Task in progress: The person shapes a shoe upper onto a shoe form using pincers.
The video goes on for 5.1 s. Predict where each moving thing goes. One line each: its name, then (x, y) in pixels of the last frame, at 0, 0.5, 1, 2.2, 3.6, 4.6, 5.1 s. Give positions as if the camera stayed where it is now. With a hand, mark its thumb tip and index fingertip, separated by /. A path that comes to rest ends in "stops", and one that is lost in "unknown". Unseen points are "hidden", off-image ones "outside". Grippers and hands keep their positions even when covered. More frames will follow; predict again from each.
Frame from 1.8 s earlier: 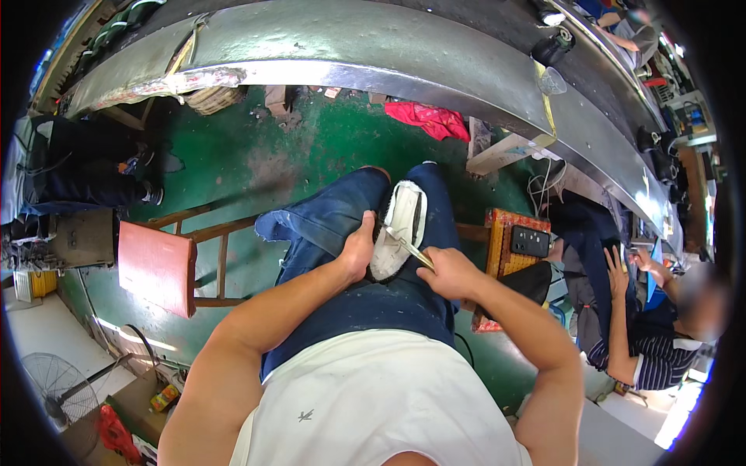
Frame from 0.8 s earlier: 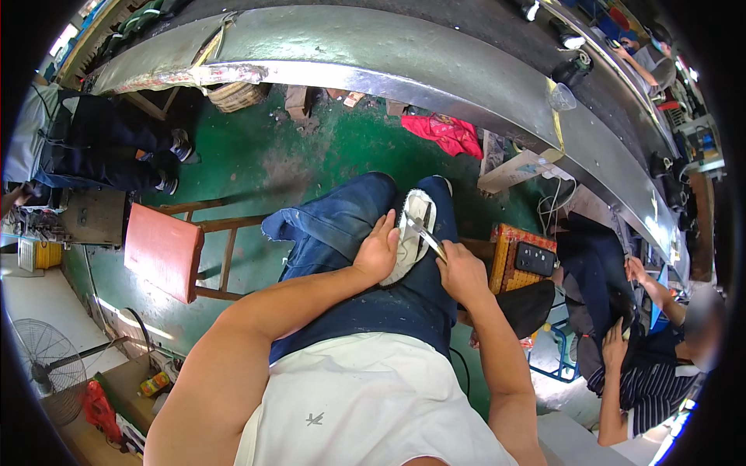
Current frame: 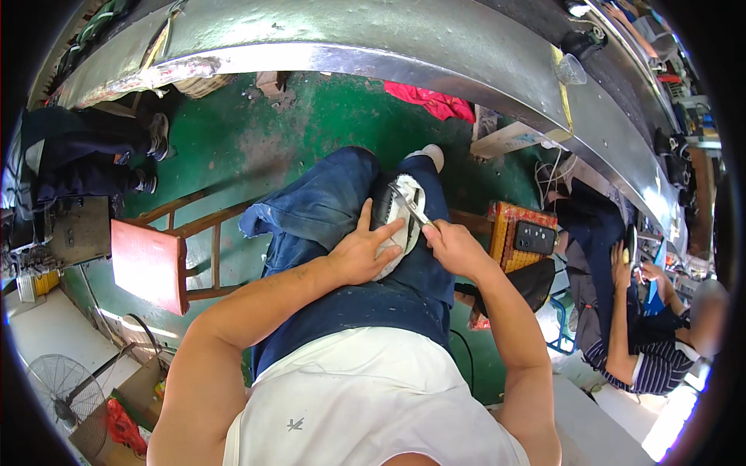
metal lasting pincers: (413, 210) (418, 245) (458, 259) (441, 257) (429, 253) (446, 223) (446, 245)
black boot on shoe form: (396, 224) (397, 228) (406, 218) (419, 239) (417, 221) (421, 230) (418, 235)
left hand: (391, 250)/(400, 218) (382, 263)/(366, 213) (404, 222)/(413, 163) (399, 247)/(401, 217) (405, 244)/(412, 200) (410, 239)/(395, 197) (413, 244)/(400, 195)
right hand: (426, 228)/(433, 239) (431, 266)/(432, 278) (453, 279)/(442, 276) (465, 285)/(477, 281) (418, 275)/(414, 275) (451, 243)/(445, 253) (449, 268)/(445, 270)

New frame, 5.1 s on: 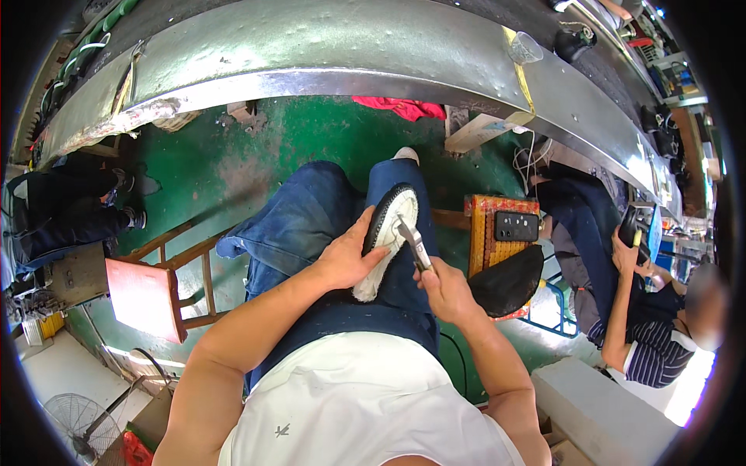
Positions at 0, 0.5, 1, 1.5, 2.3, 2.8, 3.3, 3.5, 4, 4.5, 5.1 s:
metal lasting pincers: (416, 247) (395, 273) (432, 262) (420, 248) (438, 111) (458, 68) (445, 83) (449, 85) (439, 62) (424, 149) (411, 202)
black boot on shoe form: (386, 241) (385, 240) (367, 172) (332, 69) outside outside outside stops
black boot on shoe form: hidden hidden hidden outside outside outside outside outside outside (332, 230) (349, 247)
left hand: (383, 250)/(366, 204) (375, 280)/(362, 220) (311, 131)/(368, 133) (286, 64)/(359, 66) (316, 36)/(300, 18) outside outside outside outside (333, 245)/(317, 200) (357, 207)/(361, 188)
right hand: (421, 270)/(420, 272) (405, 291)/(411, 286) (437, 269)/(417, 277) (427, 261)/(414, 273) (456, 131)/(465, 112) (475, 80)/(483, 60) (474, 98)/(478, 70) (476, 101)/(477, 71) (460, 81)/(469, 58) (425, 169)/(436, 162) (386, 234)/(389, 226)

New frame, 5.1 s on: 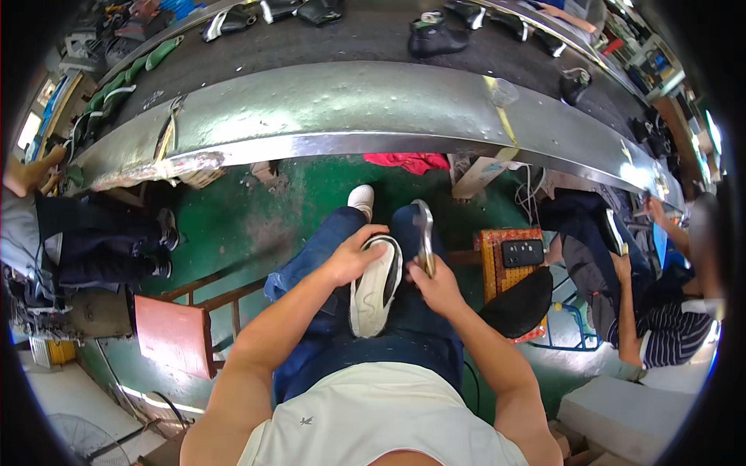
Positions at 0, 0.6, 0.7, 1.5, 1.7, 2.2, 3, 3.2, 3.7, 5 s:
metal lasting pincers: (425, 239) (379, 279) (381, 278) (400, 272) (378, 272) (412, 293) (413, 285) (405, 285) (409, 293) (413, 281)
black boot on shoe form: (375, 283) (346, 288) (346, 289) (356, 287) (352, 287) (381, 279) (400, 275) (390, 277) stops
left hand: (380, 246)/(381, 230) (334, 268)/(331, 237) (334, 267)/(333, 237) (346, 264)/(341, 235) (344, 269)/(334, 234) (355, 300)/(361, 263) (392, 304)/(370, 264) (373, 292)/(369, 267) (363, 262)/(366, 260) (375, 302)/(357, 270)
right hand: (407, 269)/(409, 263) (388, 309)/(385, 303) (387, 303)/(385, 297) (397, 310)/(399, 303) (389, 302)/(392, 288) (394, 301)/(398, 292) (437, 304)/(432, 277) (426, 303)/(431, 294) (431, 314)/(429, 296) (417, 298)/(421, 298)

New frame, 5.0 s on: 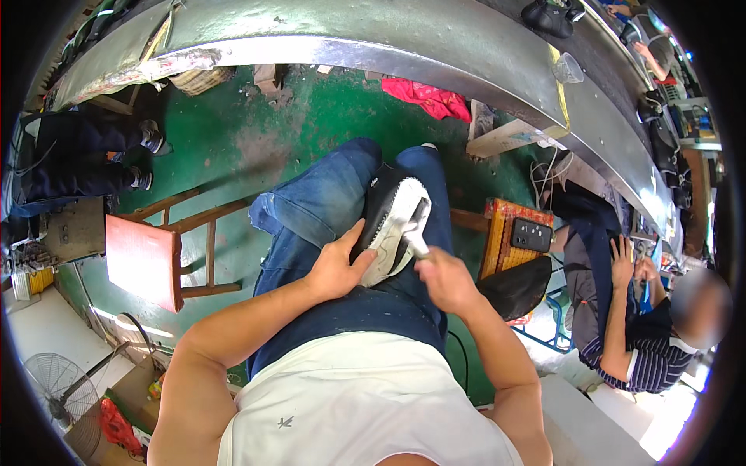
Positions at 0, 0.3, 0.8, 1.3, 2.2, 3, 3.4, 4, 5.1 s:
metal lasting pincers: (417, 241) (440, 245) (457, 281) (453, 274) (449, 259) (440, 272) (466, 258) (457, 258) (423, 287)
black boot on shoe form: (392, 228) (395, 217) (407, 242) (426, 239) (423, 217) (424, 222) (418, 227) (408, 230) (426, 234)
left hand: (371, 256)/(357, 214) (372, 267)/(363, 209) (427, 193)/(419, 185) (403, 232)/(407, 211) (412, 251)/(407, 201) (418, 254)/(411, 202) (419, 243)/(407, 201) (417, 234)/(405, 206) (414, 256)/(411, 204)
right hand: (419, 262)/(422, 261) (440, 270)/(431, 270) (455, 315)/(453, 300) (466, 307)/(468, 271) (466, 255)/(457, 240) (451, 273)/(450, 257) (468, 284)/(467, 272) (453, 285)/(450, 278) (442, 301)/(443, 285)

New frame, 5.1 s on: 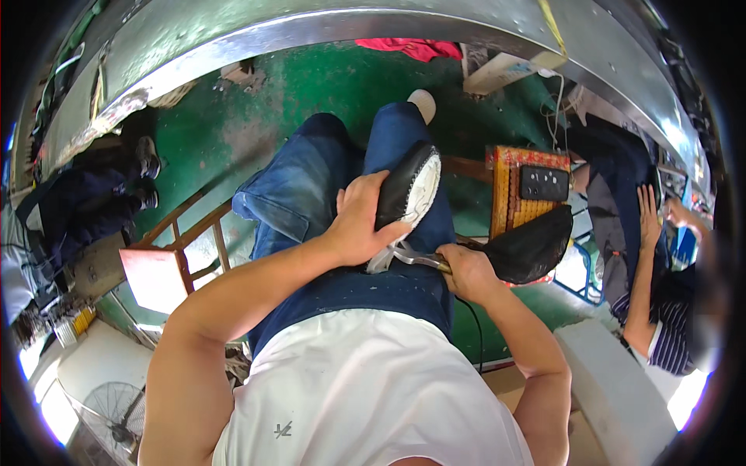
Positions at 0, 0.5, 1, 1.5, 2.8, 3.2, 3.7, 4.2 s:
metal lasting pincers: (420, 257) (429, 234) (434, 234) (448, 217) (467, 216) (452, 185) (461, 18) outside
black boot on shoe form: (406, 204) (400, 204) (395, 208) (400, 206) (367, 128) (301, 1) outside outside
left hand: (397, 231)/(382, 173) (388, 237)/(374, 173) (388, 242)/(377, 170) (406, 191)/(394, 161) (316, 62)/(380, 67) (273, 18)/outside outside outside
right hand: (442, 270)/(440, 254) (436, 274)/(441, 256) (446, 264)/(451, 240) (458, 244)/(464, 227) (471, 226)/(453, 235) (457, 207)/(451, 215) (473, 49)/(493, 38) outside

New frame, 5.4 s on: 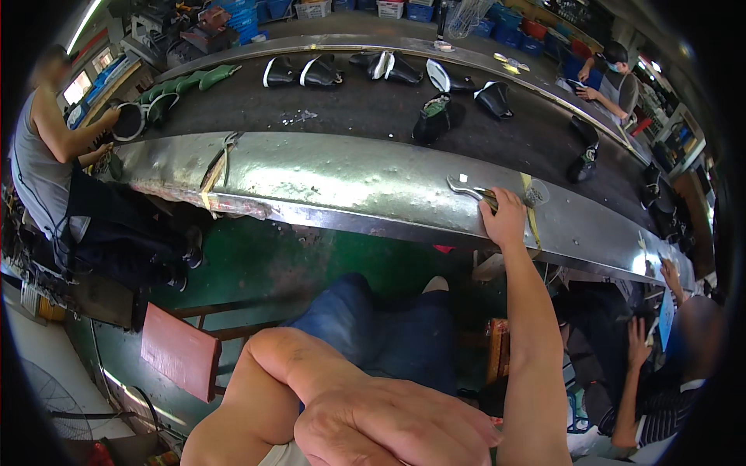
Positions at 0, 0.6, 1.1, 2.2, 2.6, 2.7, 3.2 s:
metal lasting pincers: (471, 192) (472, 192) (470, 197) (470, 218) (481, 201) (494, 210) hidden
black boot on shoe form: (321, 72) (321, 72) (321, 72) (328, 79) (330, 94) (329, 108) (405, 344)
left hand: outside (461, 450)/(466, 442) (424, 184)/(432, 175) (317, 73)/(306, 79) (305, 84)/(310, 88) (295, 100)/(301, 105) (389, 309)/(388, 300)
right hand: (483, 205)/(494, 190) (483, 205)/(494, 191) (484, 213)/(495, 196) (483, 226)/(496, 207) (481, 218)/(497, 200) (487, 229)/(497, 217) (460, 362)/(423, 351)

